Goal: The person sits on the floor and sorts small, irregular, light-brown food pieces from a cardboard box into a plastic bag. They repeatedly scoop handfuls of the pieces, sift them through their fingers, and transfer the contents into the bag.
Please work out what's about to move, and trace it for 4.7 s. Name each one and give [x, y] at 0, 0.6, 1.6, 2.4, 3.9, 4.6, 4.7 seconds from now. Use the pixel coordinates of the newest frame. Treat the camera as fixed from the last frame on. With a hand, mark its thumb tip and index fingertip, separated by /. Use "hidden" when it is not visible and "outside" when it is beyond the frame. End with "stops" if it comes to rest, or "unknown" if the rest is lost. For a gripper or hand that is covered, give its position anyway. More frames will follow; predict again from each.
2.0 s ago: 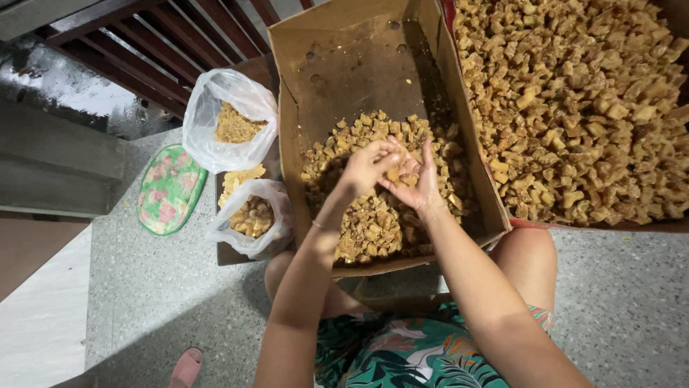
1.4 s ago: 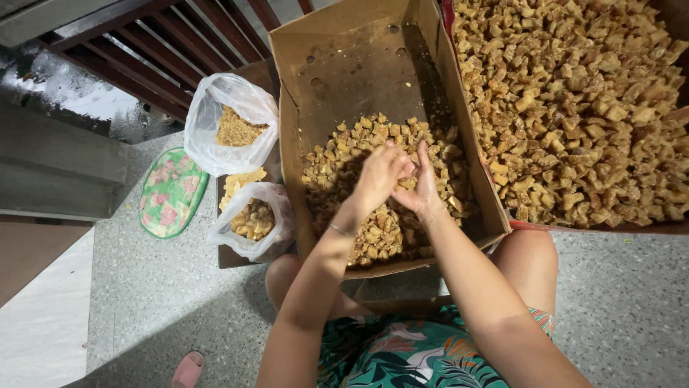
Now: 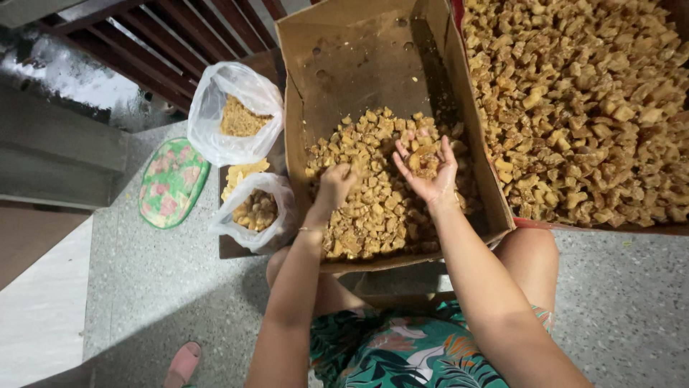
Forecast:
handful of light-brown food pieces: [424, 158] [411, 161] [415, 159] [411, 160] [410, 163] stops
left hand: [363, 176]/[360, 173] [387, 155]/[405, 127] [366, 138]/[382, 141] [386, 142]/[391, 144] [397, 145]/[402, 141] [401, 151]/[406, 143] [409, 159]/[416, 148]
right hand: [445, 136]/[422, 129] [439, 137]/[402, 134] [444, 137]/[408, 130] [441, 137]/[404, 133] [429, 140]/[405, 136] [435, 138]/[408, 134] [437, 138]/[408, 134]

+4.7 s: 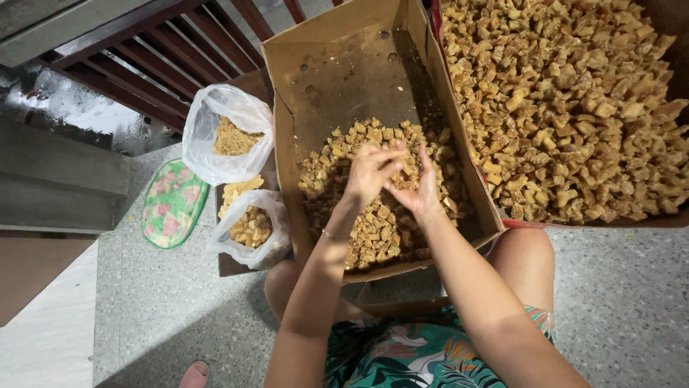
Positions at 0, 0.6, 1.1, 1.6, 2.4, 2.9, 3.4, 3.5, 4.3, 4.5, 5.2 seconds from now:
handful of light-brown food pieces: [405, 172] [423, 156] hidden hidden hidden hidden hidden hidden hidden hidden hidden
handful of light-brown food pieces: hidden hidden hidden hidden [397, 165] [401, 166] [400, 178] [399, 182] [423, 162] [411, 163] [407, 166]
left hand: [399, 166]/[405, 155] [354, 174]/[360, 156] [428, 191]/[419, 145] [451, 212]/[447, 182] [388, 174]/[388, 144] [376, 156]/[384, 133] [403, 166]/[400, 157] [402, 168]/[397, 162] [383, 219]/[372, 185] [371, 202]/[358, 191] [393, 146]/[410, 144]
right hand: [425, 144]/[397, 142] [439, 133]/[430, 137] [640, 39]/[673, 34] [522, 105]/[518, 102] [411, 145]/[386, 150] [422, 147]/[391, 140] [418, 144]/[383, 152] [420, 146]/[391, 157] [445, 140]/[428, 139] [435, 140]/[412, 138] [430, 144]/[403, 137]

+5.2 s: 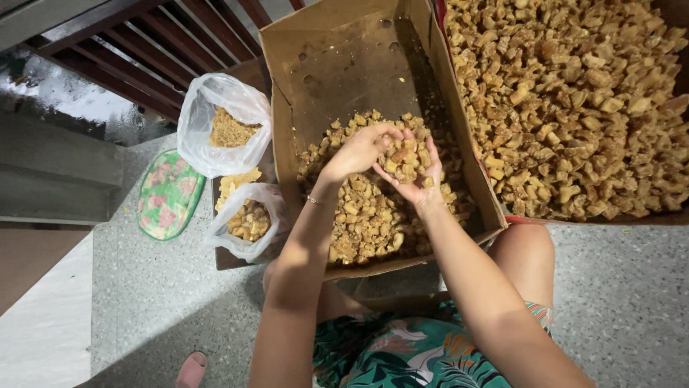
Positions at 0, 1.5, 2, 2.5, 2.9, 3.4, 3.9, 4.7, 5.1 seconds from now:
left hand: [393, 139]/[410, 137] [396, 191]/[382, 162] [373, 173]/[372, 165] [360, 131]/[366, 130] [368, 174]/[349, 142] [365, 177]/[353, 151] [395, 142]/[395, 148] [385, 158]/[387, 141] [382, 162]/[387, 152]
right hand: [431, 137]/[404, 129] [518, 86]/[533, 72] [402, 147]/[394, 150] [419, 139]/[395, 131] [425, 145]/[408, 130] [429, 143]/[407, 134] [429, 139]/[389, 138] [425, 141]/[396, 132] [427, 141]/[397, 131]

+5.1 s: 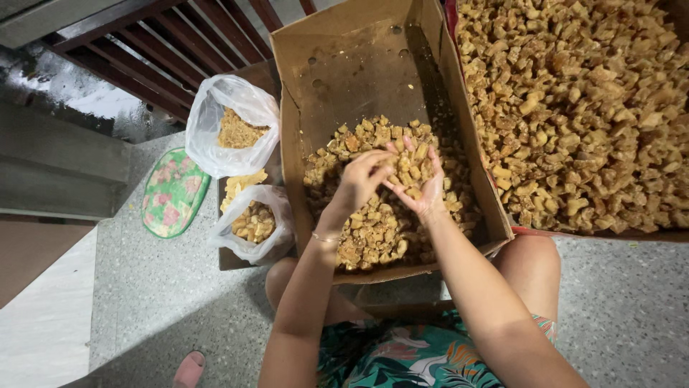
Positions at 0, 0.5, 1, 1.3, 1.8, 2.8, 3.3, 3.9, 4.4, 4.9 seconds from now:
left hand: [388, 166]/[393, 156] [364, 147]/[376, 152] [402, 155]/[400, 148] [402, 164]/[405, 153] [397, 156]/[402, 148] [371, 176]/[348, 158] [380, 195]/[368, 176] [402, 158]/[407, 149] [352, 140]/[344, 117] [360, 157]/[357, 145]
right hand: [433, 147]/[404, 136] [432, 146]/[406, 137] [422, 146]/[390, 148] [429, 148]/[400, 141] [428, 146]/[399, 141] [576, 69]/[627, 42] [411, 152]/[406, 151] [423, 148]/[392, 149] [406, 160]/[401, 144] [424, 152]/[401, 139]

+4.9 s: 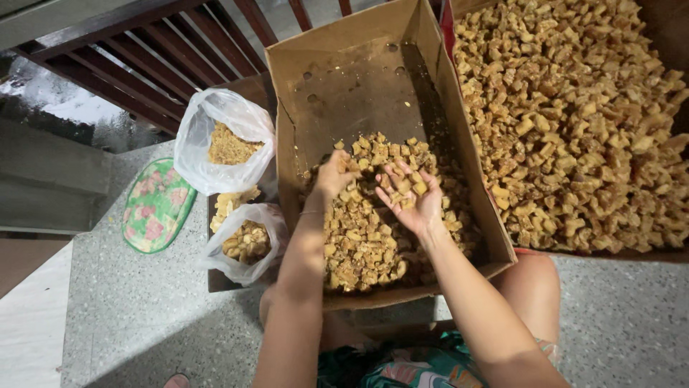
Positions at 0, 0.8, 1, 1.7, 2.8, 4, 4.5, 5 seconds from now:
handful of light-brown food pieces: hidden hidden hidden hidden hidden [394, 190] [399, 196] [416, 187]
left hand: [355, 174]/[352, 161] [385, 184]/[389, 176] [394, 193]/[399, 188] [359, 178]/[361, 161] [423, 177]/[411, 150] [404, 192]/[402, 186] [387, 160]/[387, 159] [351, 170]/[341, 164]
right hand: [421, 172]/[398, 158] [424, 170]/[395, 161] [424, 171]/[392, 161] [418, 173]/[395, 162] [560, 153]/[587, 132] [412, 168]/[386, 172] [415, 168]/[389, 166] [438, 167]/[413, 164]

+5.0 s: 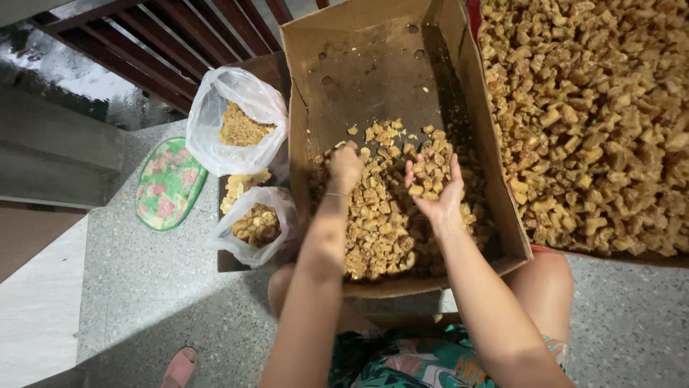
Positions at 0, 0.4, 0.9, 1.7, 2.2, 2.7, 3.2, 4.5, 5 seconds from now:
left hand: [365, 155]/[354, 149] [360, 147]/[359, 143] [347, 149]/[339, 143] [240, 178]/[231, 177] [351, 173]/[347, 157] [396, 235]/[391, 201] [408, 162]/[411, 167] [417, 235]/[413, 200] [352, 198]/[360, 197]
right hand: [455, 156]/[430, 151] [451, 151]/[427, 151] [449, 152]/[427, 151] [448, 153]/[427, 155] [455, 157]/[426, 145] [459, 159]/[430, 146] [449, 157]/[416, 146] [603, 109]/[627, 95] [422, 165]/[418, 165]

